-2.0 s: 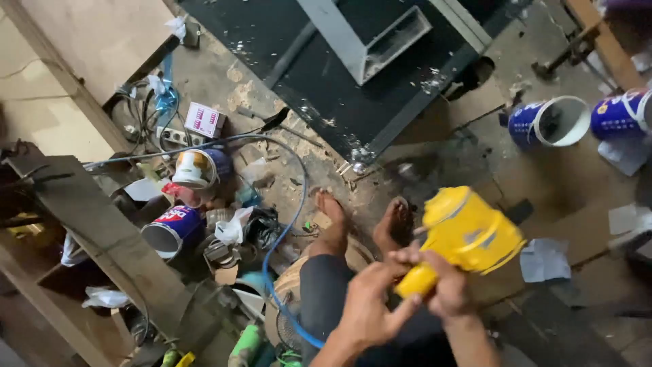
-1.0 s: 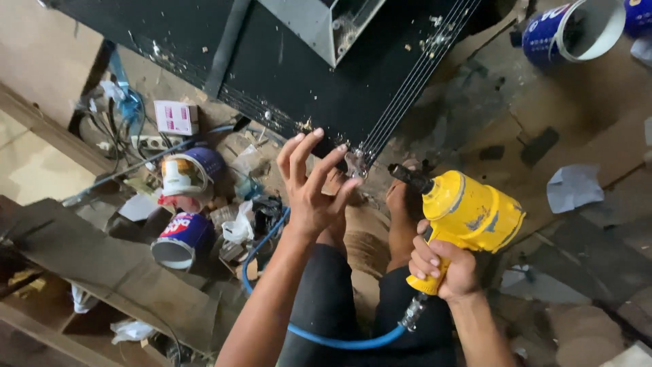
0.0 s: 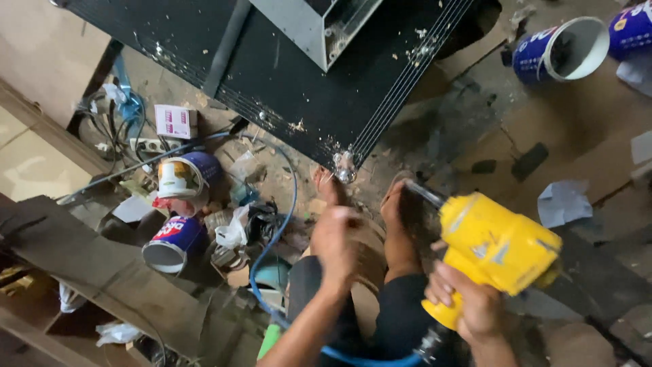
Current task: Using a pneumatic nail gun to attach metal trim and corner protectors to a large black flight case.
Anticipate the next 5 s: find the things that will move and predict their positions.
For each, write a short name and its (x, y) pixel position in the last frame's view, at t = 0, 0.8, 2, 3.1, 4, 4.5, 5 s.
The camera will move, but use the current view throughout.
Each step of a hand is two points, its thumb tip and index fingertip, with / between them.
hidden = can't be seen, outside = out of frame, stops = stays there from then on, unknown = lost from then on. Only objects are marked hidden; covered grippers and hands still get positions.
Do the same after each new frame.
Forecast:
yellow pneumatic rivet gun with blue hose: (489, 250) (467, 237) (429, 216) (526, 266) (547, 144) (536, 124) (521, 122)
left hand: (341, 213)/(359, 221) (363, 174)/(373, 186) (345, 182)/(346, 197) (413, 153)/(426, 158) (446, 80)/(437, 106) (433, 90)/(432, 84) (407, 111)/(413, 115)
right hand: (443, 267)/(443, 255) (429, 262)/(424, 246) (397, 241)/(395, 238) (465, 279)/(473, 276) (507, 165)/(514, 187) (496, 150)/(507, 172) (476, 155)/(474, 147)

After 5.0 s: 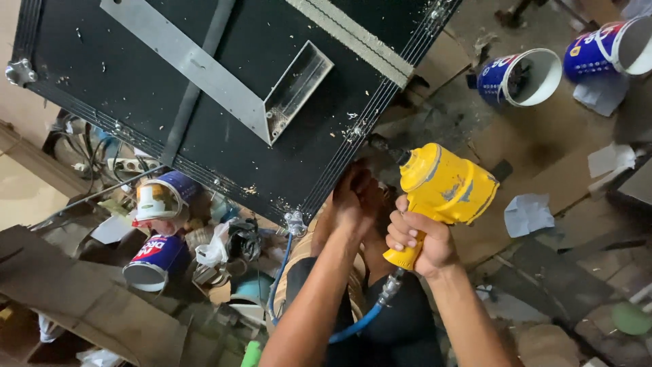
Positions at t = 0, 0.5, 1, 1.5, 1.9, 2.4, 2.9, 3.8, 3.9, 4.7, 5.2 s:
yellow pneumatic rivet gun with blue hose: (441, 191) (438, 195) (439, 195) (439, 195) (438, 197) (534, 284) (537, 317) (418, 228) (414, 225) (388, 177) (376, 180)
bunch of thin metal rivet stems: hidden hidden hidden hidden hidden (429, 179) (426, 206) hidden hidden hidden hidden
left hand: (356, 165)/(360, 170) (354, 160)/(353, 173) (353, 156)/(354, 170) (354, 158)/(354, 168) (352, 159)/(355, 166) (414, 151)/(432, 163) (420, 191)/(437, 195) (225, 180)/(233, 205) (229, 180)/(238, 201) (280, 157)/(296, 171) (280, 150)/(296, 168)
right hand: (406, 217)/(405, 210) (405, 220)/(404, 212) (405, 218)/(418, 227) (406, 218)/(413, 222) (403, 222)/(404, 214) (471, 301)/(479, 301) (463, 334)/(474, 315) (374, 255)/(394, 308) (368, 250)/(387, 305) (366, 221)/(392, 251) (363, 232)/(378, 258)

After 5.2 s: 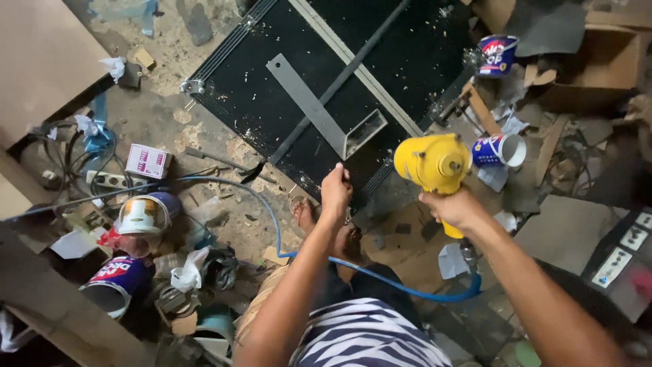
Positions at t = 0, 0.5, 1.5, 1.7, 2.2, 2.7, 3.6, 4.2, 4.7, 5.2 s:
yellow pneumatic rivet gun with blue hose: (433, 168) (465, 237) (519, 111) (511, 109) (491, 99) (506, 114) (535, 124) (497, 151) (493, 154) (488, 156)
bunch of thin metal rivet stems: hidden (398, 184) hidden hidden hidden (386, 145) (391, 144) hidden hidden hidden
left hand: (340, 164)/(349, 177) (383, 158)/(393, 165) (379, 154)/(390, 161) (375, 145)/(386, 156) (375, 140)/(384, 141) (369, 135)/(382, 135) (375, 126)/(387, 128) (391, 121)/(403, 129) (313, 187)/(319, 186) (145, 315)/(138, 313)
right hand: (421, 195)/(431, 205) (443, 266)/(450, 241) (507, 140)/(527, 155) (502, 138)/(517, 149) (489, 132)/(489, 126) (498, 147)/(496, 130) (515, 145)/(510, 146) (485, 163)/(482, 166) (486, 165)/(470, 166) (482, 165)/(465, 167)

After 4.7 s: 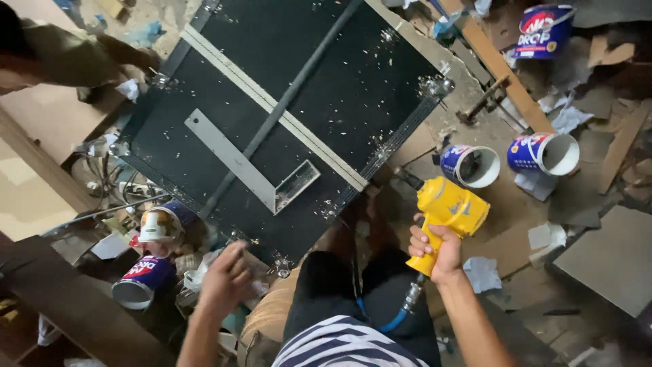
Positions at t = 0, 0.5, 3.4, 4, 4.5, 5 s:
yellow pneumatic rivet gun with blue hose: (447, 210) (441, 212) (507, 201) (453, 215) (445, 209) (446, 204)
left hand: (234, 247)/(243, 243) (123, 335)/(120, 332) (221, 287)/(234, 280) (227, 285)/(230, 300) (242, 276)/(246, 286) (253, 286)/(252, 306)
right hand: (433, 226)/(422, 221) (429, 226)/(417, 221) (491, 200)/(483, 214) (433, 224)/(427, 220) (430, 220)/(420, 217) (423, 213)/(417, 211)

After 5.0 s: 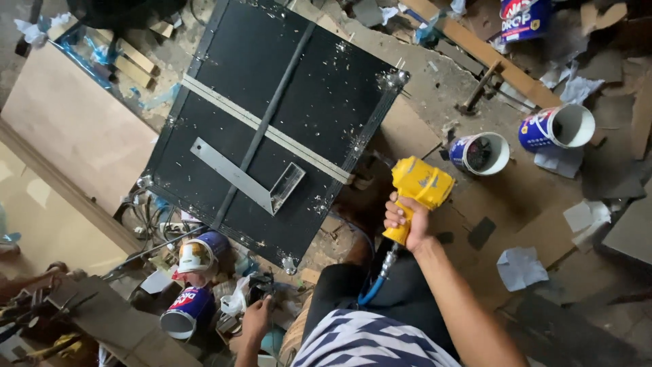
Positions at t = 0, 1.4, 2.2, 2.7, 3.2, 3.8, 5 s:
yellow pneumatic rivet gun with blue hose: (420, 188) (537, 143) (485, 110) (474, 122) (465, 124) (462, 116) (498, 170)
bunch of thin metal rivet stems: hidden (425, 123) (352, 134) hidden hidden hidden hidden
left hand: (269, 295)/(269, 314) (409, 102)/(427, 104) (336, 115)/(344, 122) (347, 117)/(349, 114) (350, 122)/(352, 119) (357, 128)/(364, 126) (412, 108)/(417, 124)
right hand: (399, 199)/(396, 199) (506, 177)/(512, 148) (466, 128)/(472, 140) (455, 133)/(459, 144) (447, 135)/(446, 141) (443, 130)/(444, 133) (464, 190)/(471, 175)

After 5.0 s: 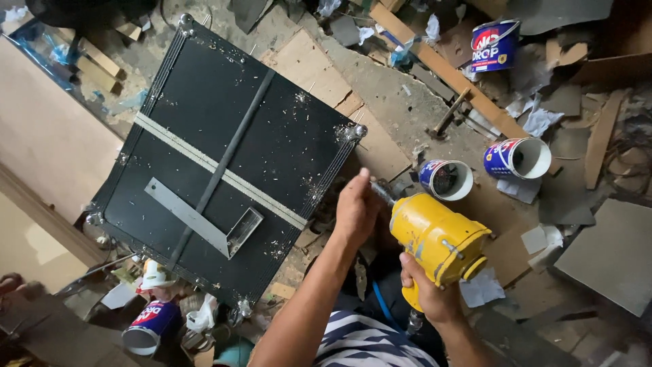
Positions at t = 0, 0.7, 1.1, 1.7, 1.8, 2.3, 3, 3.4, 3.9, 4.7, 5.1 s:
yellow pneumatic rivet gun with blue hose: (436, 241) (418, 188) (409, 180) (437, 203) (437, 225) (428, 238) (447, 104) (429, 69) (420, 61) (410, 61) (408, 59)
bunch of thin metal rivet stems: hidden hidden hidden (343, 179) (355, 176) (356, 174) (302, 122) (294, 114) (289, 118) (298, 115) (301, 114)
left hand: (363, 168)/(367, 186) (299, 166)/(302, 180) (302, 165)/(306, 176) (331, 161)/(339, 167) (343, 157)/(351, 163) (349, 152)/(356, 161) (286, 111)/(299, 120) (281, 103)/(291, 104) (275, 105)/(286, 113) (284, 111)/(295, 106) (284, 110)/(296, 106)
right hand: (404, 259)/(413, 240) (400, 195)/(405, 210) (391, 191)/(395, 200) (402, 217)/(412, 238) (405, 238)/(414, 260) (399, 260)/(410, 269) (423, 133)/(433, 138) (436, 96)/(432, 102) (424, 86)/(417, 94) (420, 86)/(426, 88) (417, 81)/(423, 81)

